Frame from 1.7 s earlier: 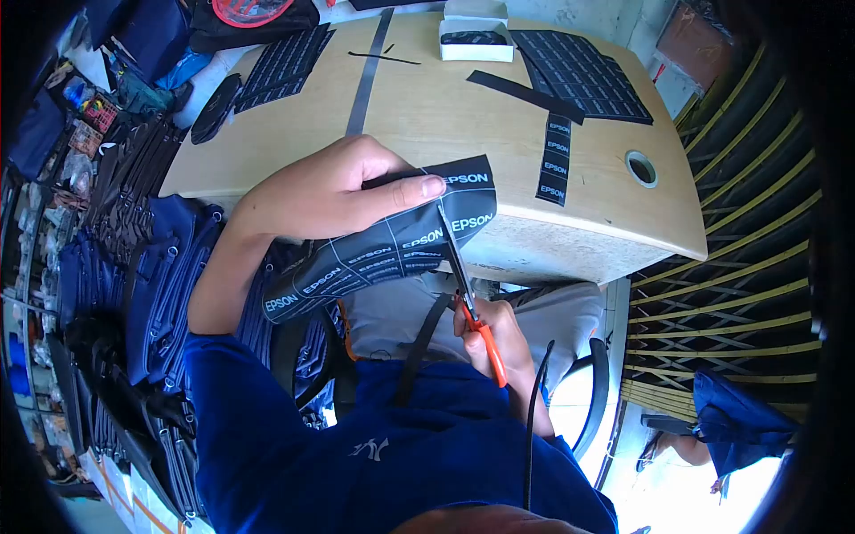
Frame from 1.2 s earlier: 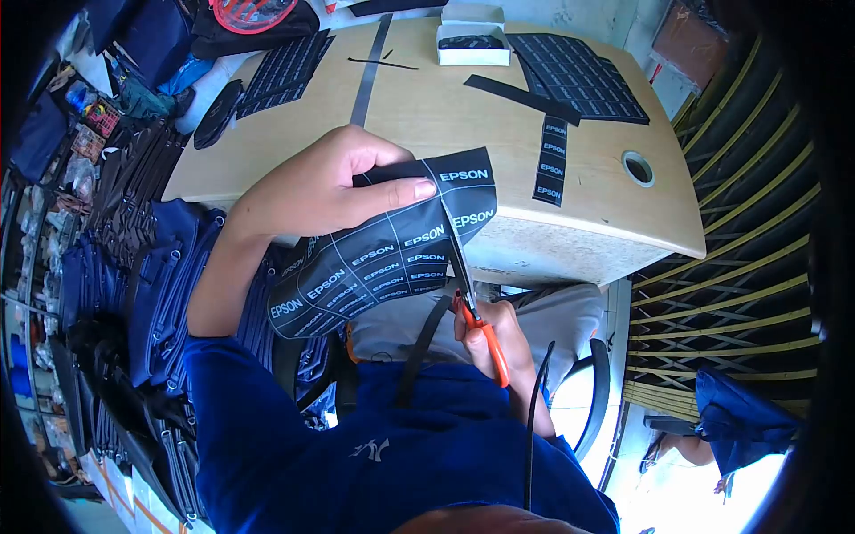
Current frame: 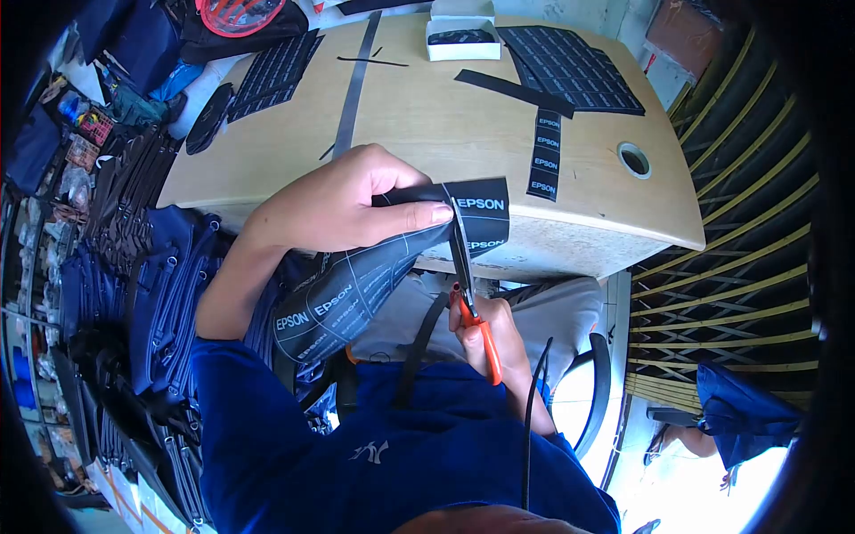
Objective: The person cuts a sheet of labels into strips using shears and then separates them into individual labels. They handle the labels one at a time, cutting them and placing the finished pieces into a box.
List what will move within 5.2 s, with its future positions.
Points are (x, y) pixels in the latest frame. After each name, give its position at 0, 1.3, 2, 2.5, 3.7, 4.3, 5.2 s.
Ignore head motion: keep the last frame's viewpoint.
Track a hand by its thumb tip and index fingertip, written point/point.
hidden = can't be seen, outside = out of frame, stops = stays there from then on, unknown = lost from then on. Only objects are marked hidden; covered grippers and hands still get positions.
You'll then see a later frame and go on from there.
orange-handled shears: (470, 302) (544, 220) (597, 140) (618, 180) (569, 121) (537, 109) (577, 254)
black EPSON label sheet: (363, 278) (468, 196) (501, 104) (441, 109) (460, 171) (419, 172) (408, 140)
left hand: (443, 220)/(423, 228) (526, 144)/(516, 150) (538, 60)/(526, 71) (473, 93)/(460, 100) (435, 298)/(441, 258) (385, 221)/(404, 233) (399, 187)/(419, 183)
right hand: (455, 333)/(464, 331) (538, 241)/(525, 258) (585, 134)/(566, 177) (634, 208)/(571, 208) (517, 109)/(528, 118) (486, 111)/(501, 122) (528, 256)/(541, 259)

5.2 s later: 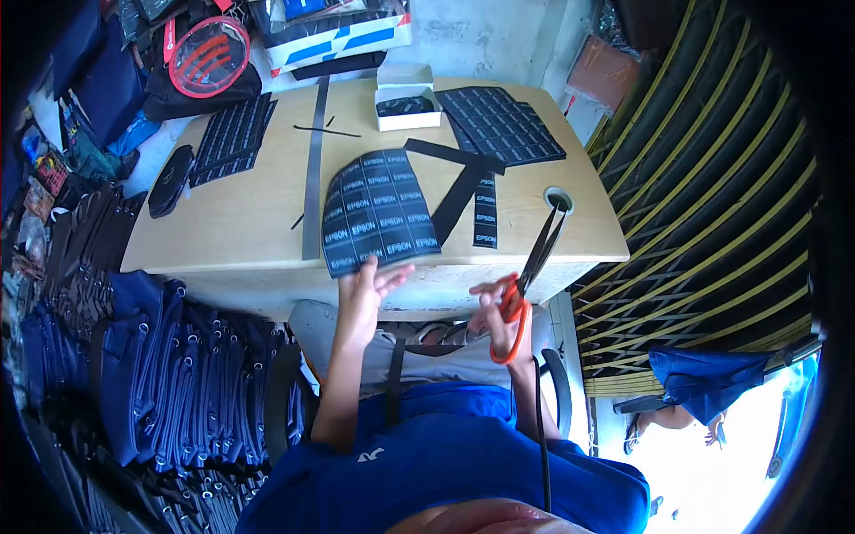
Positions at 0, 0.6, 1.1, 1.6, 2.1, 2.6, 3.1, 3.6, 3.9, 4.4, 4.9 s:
orange-handled shears: (520, 288) (483, 302) (462, 290) (465, 373) (447, 380) (434, 371) (431, 362) stops
black EPSON label sheet: (377, 214) (386, 261) (378, 254) (381, 256) (380, 257) (389, 263) stops
left hand: (373, 254)/(387, 248) (379, 307)/(384, 298) (399, 301)/(402, 298) (400, 303)/(404, 303) (401, 304)/(404, 304) (410, 313)/(412, 313) (413, 312)/(416, 316) stops
right hand: (482, 296)/(492, 297) (442, 299)/(454, 303) (427, 293)/(437, 296) (450, 384)/(463, 378) (434, 402)/(448, 396) (426, 393)/(425, 389) (427, 379)/(419, 383) stops

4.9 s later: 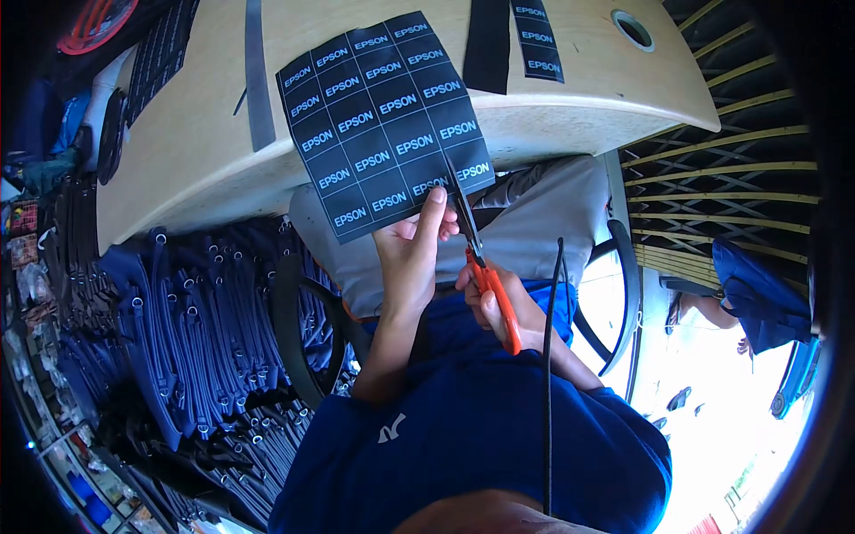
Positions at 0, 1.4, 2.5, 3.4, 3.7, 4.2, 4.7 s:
orange-handled shears: (478, 258) (475, 256) (480, 235) (481, 235) (480, 232) (480, 230) (480, 221)
black EPSON label sheet: (385, 124) (391, 125) (408, 133) (401, 146) (406, 154) stops
left hand: (437, 191)/(446, 202) (441, 189)/(447, 197) (457, 209)/(457, 213) (460, 225)/(464, 230) (459, 239)/(458, 241) (459, 252)/(461, 251) (379, 308)/(374, 310)
right hand: (481, 292)/(464, 288) (471, 286)/(462, 291) (482, 260)/(461, 269) (469, 262)/(456, 265) (475, 258)/(460, 269) (473, 238)/(464, 280) (481, 234)/(480, 272)

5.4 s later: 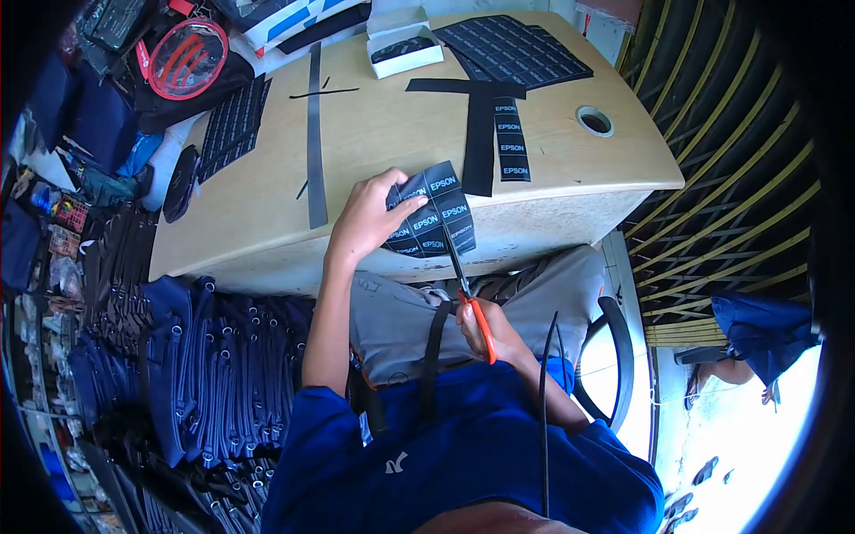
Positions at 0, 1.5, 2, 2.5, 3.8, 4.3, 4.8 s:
orange-handled shears: (465, 291) (473, 280) (477, 261) (488, 243) (483, 207) (476, 93) (494, 87)
black EPSON label sheet: (425, 219) (403, 235) (409, 227) (424, 208) (421, 183) (397, 95) (390, 101)
left hand: (423, 196)/(408, 187) (426, 190)/(417, 198) (438, 184)/(419, 198) (455, 166)/(417, 186) (453, 126)/(436, 143) (429, 28)/(427, 38) (412, 55)/(422, 43)
right hand: (462, 307)/(461, 321) (467, 302)/(476, 317) (469, 297)/(473, 298) (491, 268)/(483, 287) (471, 225)/(483, 250) (461, 96)/(483, 153) (489, 88)/(473, 130)

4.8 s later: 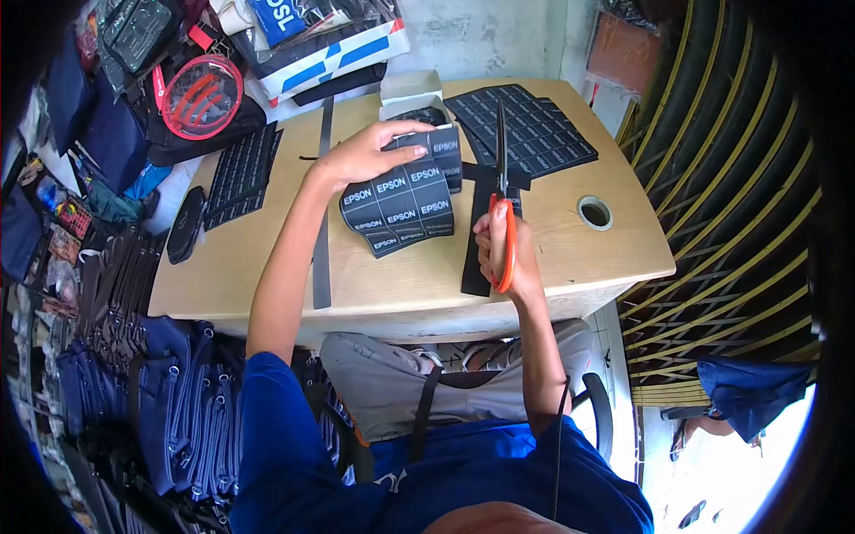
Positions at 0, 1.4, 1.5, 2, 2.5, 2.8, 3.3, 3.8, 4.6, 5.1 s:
orange-handled shears: (502, 195) (471, 226) (469, 220) (463, 208) (528, 188) (517, 243) (468, 286) (487, 267) (426, 217) (465, 298)
black EPSON label sheet: (401, 198) (395, 208) (395, 210) (394, 203) (374, 195) (382, 238) (359, 309) (374, 307) (384, 293) (390, 286)
black label strip: hidden hidden hidden (459, 165) (480, 232) stops
left hand: (427, 153)/(437, 135) (440, 159)/(436, 157) (439, 163)/(435, 162) (439, 162)/(435, 163) (407, 145)/(405, 152) (427, 206)/(425, 205) (406, 276)/(403, 273) (339, 317)/(317, 243) (348, 346)/(387, 338) (398, 339)/(403, 339)
right hand: (498, 201)/(478, 233) (478, 233)/(459, 269) (473, 228)/(458, 268) (462, 210)/(463, 261) (508, 205)/(487, 230) (439, 295)/(470, 252) (413, 326)/(443, 301) (424, 299)/(446, 296) (415, 246)/(430, 243) (433, 330)/(460, 319)

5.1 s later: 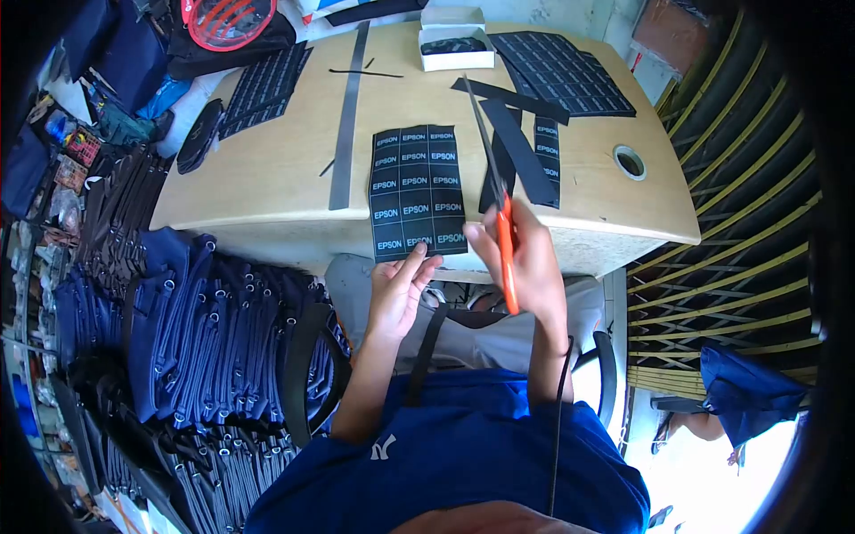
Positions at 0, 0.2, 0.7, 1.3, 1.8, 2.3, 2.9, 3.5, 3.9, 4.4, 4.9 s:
orange-handled shears: (502, 203) (515, 282) (479, 345) (472, 322) (471, 316) (470, 317) (470, 316) (472, 317) (471, 320) (470, 314) (471, 309)
black EPSON label sheet: (417, 191) (422, 190) (425, 197) (425, 206) (427, 210) (428, 210) (427, 211) (425, 209) (420, 209) (422, 208) (435, 219)
left hand: (418, 249)/(424, 250) (416, 241)/(431, 250) (437, 254)/(439, 255) (442, 263)/(443, 262) (444, 269)/(445, 268) (444, 269)/(445, 268) (446, 269)/(447, 269) (444, 266)/(445, 267) (407, 245)/(418, 245) (427, 247)/(428, 247) (441, 260)/(439, 259)
right hand: (465, 232)/(493, 229) (481, 318)/(498, 299) (473, 384)/(471, 368) (473, 349)/(460, 350) (473, 343)/(457, 346) (475, 342)/(457, 346) (469, 334)/(456, 348) (466, 329)/(465, 360) (460, 338)/(466, 354) (462, 338)/(456, 346) (469, 329)/(457, 339)

